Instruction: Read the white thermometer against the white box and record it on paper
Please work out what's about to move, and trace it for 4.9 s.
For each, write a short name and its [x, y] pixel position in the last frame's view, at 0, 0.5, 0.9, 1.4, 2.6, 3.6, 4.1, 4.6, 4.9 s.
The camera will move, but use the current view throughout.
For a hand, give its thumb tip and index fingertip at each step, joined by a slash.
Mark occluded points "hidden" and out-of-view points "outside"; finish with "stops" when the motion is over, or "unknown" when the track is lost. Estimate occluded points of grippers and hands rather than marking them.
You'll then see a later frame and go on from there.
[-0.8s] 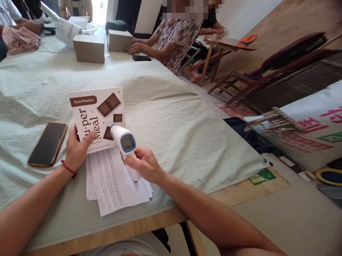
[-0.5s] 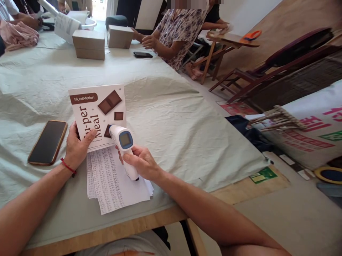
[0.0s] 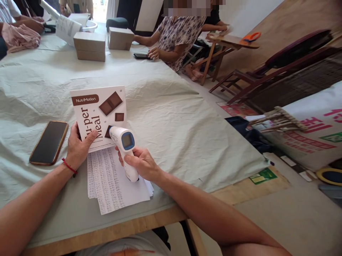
white NutriMotion Super Meal box: [100, 119] [98, 118] [98, 118] [98, 117] [93, 106] stops
white and blue infrared thermometer: [127, 149] [129, 147] [143, 137] [141, 133] [144, 140] stops
black pen: hidden hidden [132, 161] [132, 161] [130, 155] [137, 138] [135, 143] stops
left hand: [99, 130]/[88, 125] [99, 131]/[89, 125] [97, 131]/[88, 126] [98, 130]/[88, 126] [88, 128]/[70, 118] [129, 188]/[126, 162] stops
right hand: [120, 156]/[119, 158] [123, 154]/[120, 150] [135, 144]/[132, 141] [135, 138]/[136, 135] [129, 149]/[118, 143] [119, 144]/[119, 143] [119, 143]/[119, 145] stops

